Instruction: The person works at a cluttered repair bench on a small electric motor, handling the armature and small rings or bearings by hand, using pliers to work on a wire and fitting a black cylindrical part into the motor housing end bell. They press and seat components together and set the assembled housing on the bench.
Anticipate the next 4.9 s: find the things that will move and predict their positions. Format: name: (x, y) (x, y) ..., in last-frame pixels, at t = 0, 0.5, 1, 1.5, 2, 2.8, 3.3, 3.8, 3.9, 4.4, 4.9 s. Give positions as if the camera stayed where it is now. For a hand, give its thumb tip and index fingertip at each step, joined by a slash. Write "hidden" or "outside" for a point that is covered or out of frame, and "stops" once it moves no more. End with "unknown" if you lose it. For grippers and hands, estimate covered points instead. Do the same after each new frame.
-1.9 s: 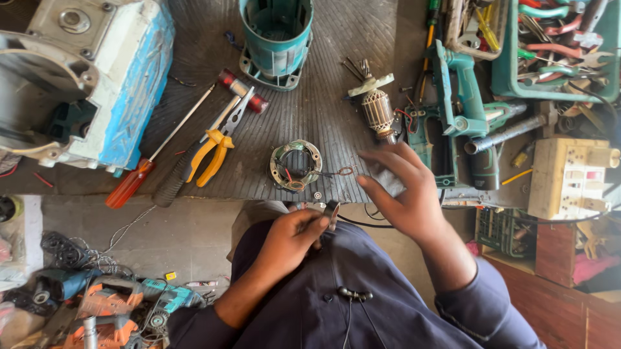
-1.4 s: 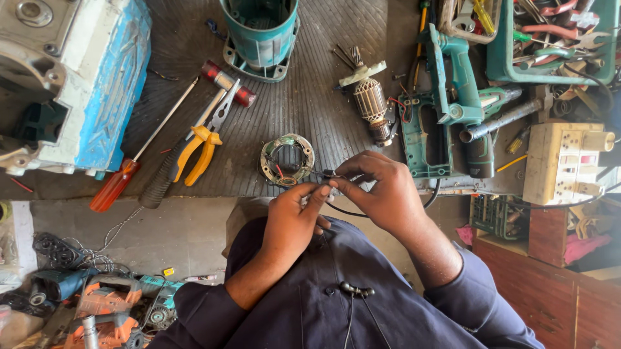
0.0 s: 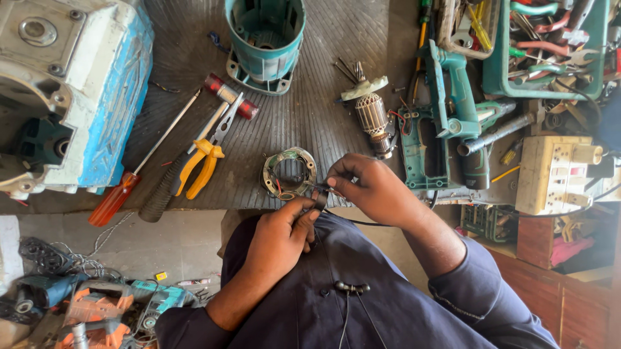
black electrical tape roll: (319, 199) (315, 208) (313, 203) (320, 197) (323, 200) (323, 169) (331, 179) (337, 207) (334, 207) (340, 174) (333, 178)
left hand: (317, 214)/(318, 211) (314, 219)/(314, 214) (308, 229)/(316, 208) (325, 175)/(318, 158) (311, 185)/(316, 180) (311, 190)/(315, 181) (311, 187)/(327, 171) (317, 187)/(320, 185) (314, 190)/(319, 186) (312, 192)/(337, 177) (315, 189)/(333, 170)
right hand: (331, 184)/(333, 182) (327, 192)/(330, 187) (328, 193)/(327, 185) (327, 195)/(330, 185) (334, 200)/(326, 183) (341, 184)/(333, 192) (335, 193)/(341, 186) (340, 203)/(335, 192) (342, 202)/(338, 190) (338, 184)/(331, 181) (337, 192)/(333, 192)

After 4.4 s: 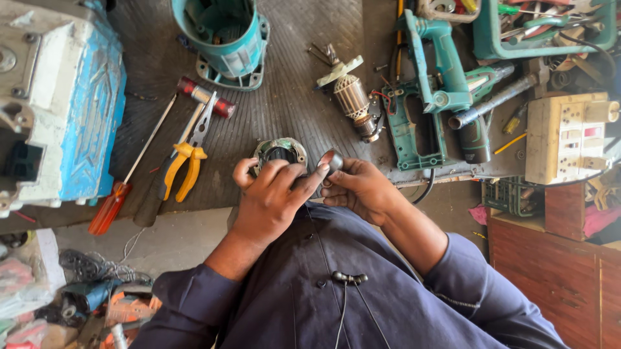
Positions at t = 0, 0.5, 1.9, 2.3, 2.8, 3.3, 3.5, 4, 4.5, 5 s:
black electrical tape roll: (330, 162) (323, 167) (312, 206) (328, 171) (325, 171) (325, 173) (320, 188) (326, 177) (325, 164) (300, 201)
left hand: (301, 183)/(323, 165) (304, 180)/(320, 159) (307, 209)/(322, 187) (335, 185)/(331, 152) (323, 181)/(336, 156) (315, 180)/(329, 164) (307, 207)/(322, 174) (317, 193)/(328, 166) (306, 183)/(311, 163) (314, 203)/(304, 188)
right hand: (332, 172)/(325, 170) (330, 180)/(327, 181) (329, 183)/(324, 186) (330, 185)/(330, 185) (333, 180)/(331, 181) (333, 181)/(335, 180) (334, 181)/(336, 180) (334, 180)/(337, 179) (335, 181)/(335, 164) (321, 196)/(317, 176)

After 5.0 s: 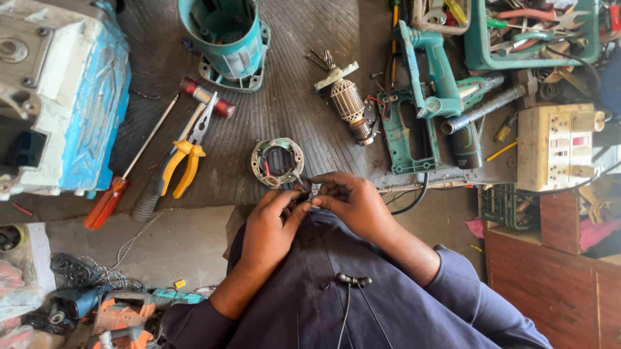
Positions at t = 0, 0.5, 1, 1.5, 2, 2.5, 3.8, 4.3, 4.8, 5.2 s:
black electrical tape roll: (296, 203) (287, 204) (286, 213) (290, 217) (302, 236) (225, 224) (235, 187) (263, 167) (268, 177) (274, 178)
ring-shaped motor stator with wires: (278, 162) (278, 162) (278, 162) (278, 162) (278, 162) (278, 162) (279, 161) (287, 162) stops
left hand: (309, 205)/(300, 190) (304, 205)/(287, 197) (311, 218)/(291, 196) (301, 213)/(288, 213) (321, 229)/(311, 228) (245, 210)/(249, 215) (247, 186)/(246, 169) (260, 173)/(265, 172) (280, 181)/(274, 176) (268, 180)/(267, 177)
right hand: (316, 199)/(314, 179) (306, 195)/(302, 189) (300, 201)/(303, 206) (301, 206)/(305, 204) (298, 194)/(303, 197) (303, 202)/(304, 194) (256, 187)/(280, 169) (290, 181)/(298, 178) (299, 184)/(305, 179) (289, 188)/(295, 178)

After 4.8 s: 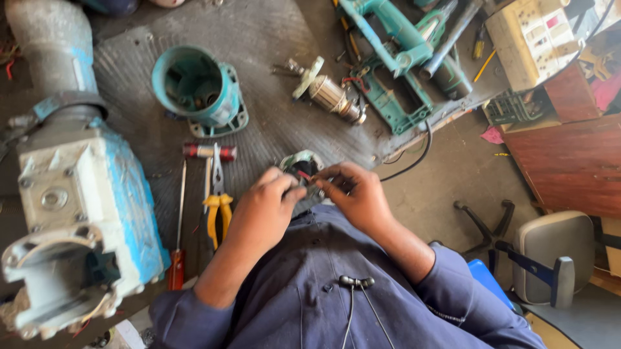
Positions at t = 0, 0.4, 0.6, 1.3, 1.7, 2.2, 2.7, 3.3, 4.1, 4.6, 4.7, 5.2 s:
black electrical tape roll: (290, 192) (295, 190) (296, 189) (292, 200) (287, 199) (280, 200) (283, 214) (274, 214) (277, 197) stops
left hand: (302, 191)/(294, 189) (291, 195)/(289, 192) (291, 193)/(290, 192) (288, 205)/(292, 208) (288, 209)/(282, 204) (277, 209)/(276, 200) (282, 233)/(278, 218) (267, 214)/(273, 215) (273, 198)/(270, 202) (271, 202)/(268, 206) (270, 203)/(268, 207) (262, 195)/(272, 197)
right hand: (318, 184)/(321, 177) (312, 192)/(313, 181) (309, 191)/(312, 186) (306, 197)/(307, 198) (307, 194)/(308, 188) (304, 198)/(308, 187) (300, 225)/(303, 214) (300, 207)/(307, 197) (292, 209)/(298, 191) (293, 203)/(293, 189) (293, 201)/(293, 187) (295, 197)/(292, 186)

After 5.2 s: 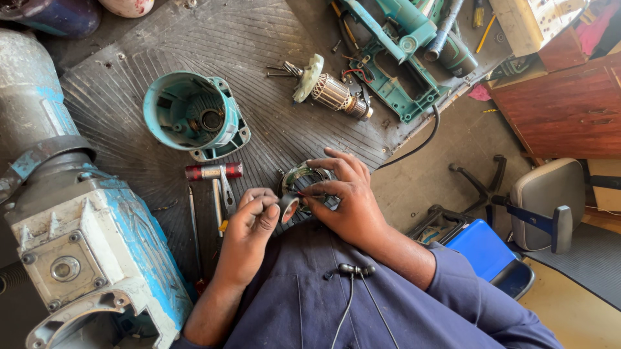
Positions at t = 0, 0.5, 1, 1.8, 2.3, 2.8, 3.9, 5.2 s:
black electrical tape roll: (288, 208) (307, 163) (313, 162) (305, 177) (301, 185) (323, 166) (319, 173) (320, 183)
left hand: (276, 209)/(285, 208) (301, 184)/(291, 169) (305, 180)/(305, 170) (308, 170)/(304, 163) (312, 191)/(306, 173) (311, 185)/(314, 170) (308, 185)/(304, 177) (332, 198)/(296, 176)
right hand: (309, 204)/(305, 193) (311, 190)/(312, 180) (320, 190)/(314, 178) (324, 190)/(309, 186) (324, 173)/(331, 157) (326, 195)/(327, 176) (325, 170)/(331, 160) (324, 178)/(320, 164)

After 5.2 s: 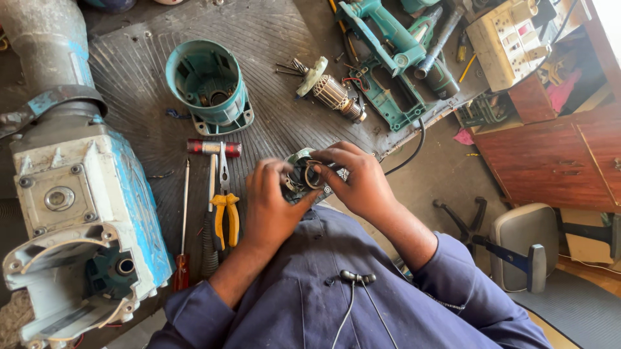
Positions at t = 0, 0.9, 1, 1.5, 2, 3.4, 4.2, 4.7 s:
black electrical tape roll: (312, 174) (302, 191) (308, 179) (303, 166) (313, 166) (312, 162) (304, 172) hidden
left hand: (321, 192)/(290, 166) (303, 208)/(299, 192) (306, 198)/(304, 181) (294, 174)/(289, 163) (297, 179)/(307, 160) (302, 177)/(302, 166) (292, 170)/(305, 161) (300, 171)/(303, 158)
right hand: (316, 170)/(314, 156) (312, 183)/(311, 172) (316, 183)/(314, 172) (315, 180)/(313, 174) (317, 182)/(318, 172) (320, 172)/(320, 170) (322, 177)/(312, 169) (322, 177)/(313, 169)

